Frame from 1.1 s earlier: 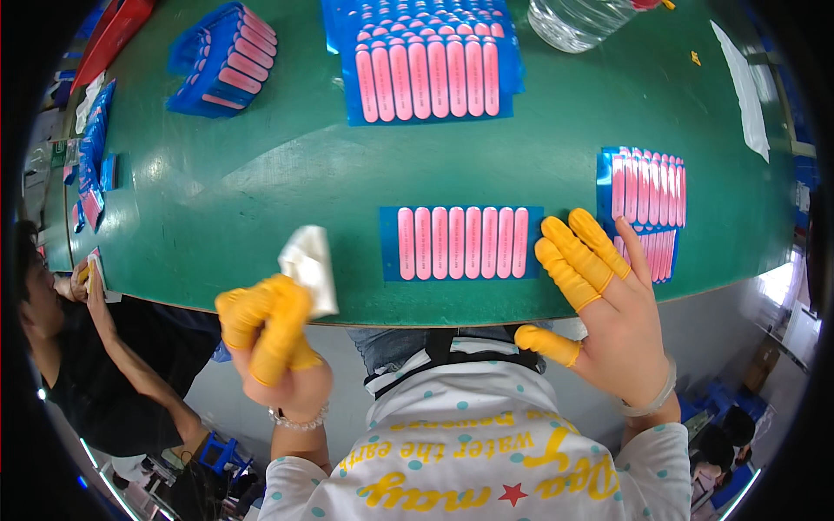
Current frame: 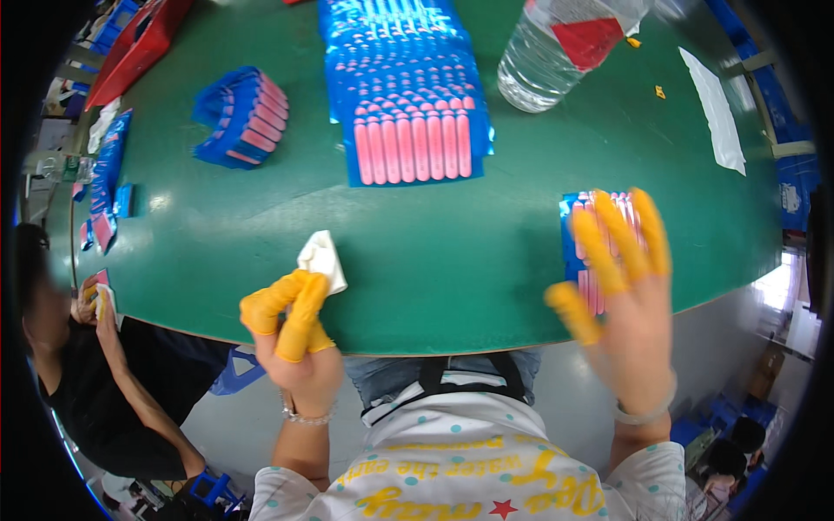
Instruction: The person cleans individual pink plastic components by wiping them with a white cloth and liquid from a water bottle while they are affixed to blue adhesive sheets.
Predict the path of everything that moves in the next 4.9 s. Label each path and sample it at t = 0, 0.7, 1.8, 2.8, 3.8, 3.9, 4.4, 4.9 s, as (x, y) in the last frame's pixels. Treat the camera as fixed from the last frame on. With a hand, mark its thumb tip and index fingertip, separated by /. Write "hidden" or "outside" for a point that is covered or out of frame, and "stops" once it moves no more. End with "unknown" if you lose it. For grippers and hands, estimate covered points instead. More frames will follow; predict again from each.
white cloth: (322, 262) (404, 279) (427, 313) (455, 237) (377, 285) (379, 283) (365, 266) (412, 303)
blue sheet of pink strips: (413, 148) (435, 278) (427, 286) (424, 263) (607, 231) stops
blue sheet of pink strips: hidden (415, 153) (415, 153) (415, 153) (415, 153) (415, 153) (415, 153) (436, 293)
left hand: (308, 301)/(313, 280) (401, 336)/(417, 300) (427, 368)/(445, 334) (448, 308)/(471, 271) (357, 326)/(378, 302) (359, 324)/(380, 300) (352, 314)/(370, 280) (408, 355)/(431, 320)
right hand: (574, 287)/(579, 222) (444, 374)/(463, 307) (469, 358)/(489, 291) (477, 361)/(505, 294) (662, 280)/(652, 252) (669, 269)/(657, 237) (435, 259)/(455, 172) (452, 378)/(465, 302)

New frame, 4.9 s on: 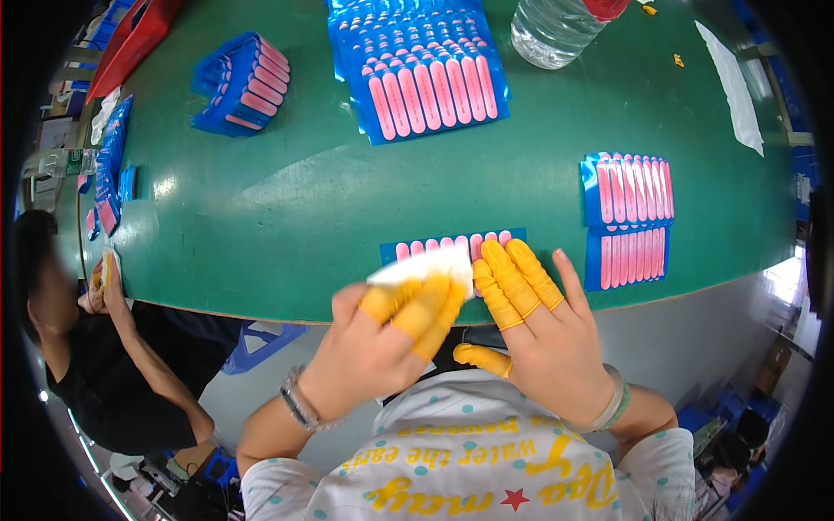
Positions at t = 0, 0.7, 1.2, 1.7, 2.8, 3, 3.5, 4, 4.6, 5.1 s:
white cloth: (427, 270) (432, 287) (450, 296) (462, 292) (483, 228) (472, 301) (343, 334) (360, 274) (454, 292) (453, 300)
blue sheet of pink strips: (453, 258) (455, 268) (459, 268) (458, 268) (456, 260) (458, 262) (357, 248) (272, 217) stops
blue sheet of pink strips: (433, 96) (433, 96) (433, 96) (433, 96) (433, 96) (433, 96) (433, 96) (460, 148) (474, 256) (473, 264)
left hand: (421, 327)/(447, 288) (431, 340)/(455, 309) (447, 351)/(467, 319) (456, 353)/(475, 319) (475, 303)/(500, 269) (463, 358)/(488, 327) (341, 375)/(343, 364) (352, 318)/(361, 303) (450, 342)/(471, 301) (448, 353)/(465, 320)
right hand: (468, 352)/(484, 270) (493, 344)/(504, 272) (506, 334)/(521, 269) (510, 335)/(524, 273) (520, 334)/(531, 292) (523, 332)/(530, 288) (414, 347)/(407, 273) (472, 268)/(492, 179) (483, 366)/(504, 273) (498, 351)/(517, 271)

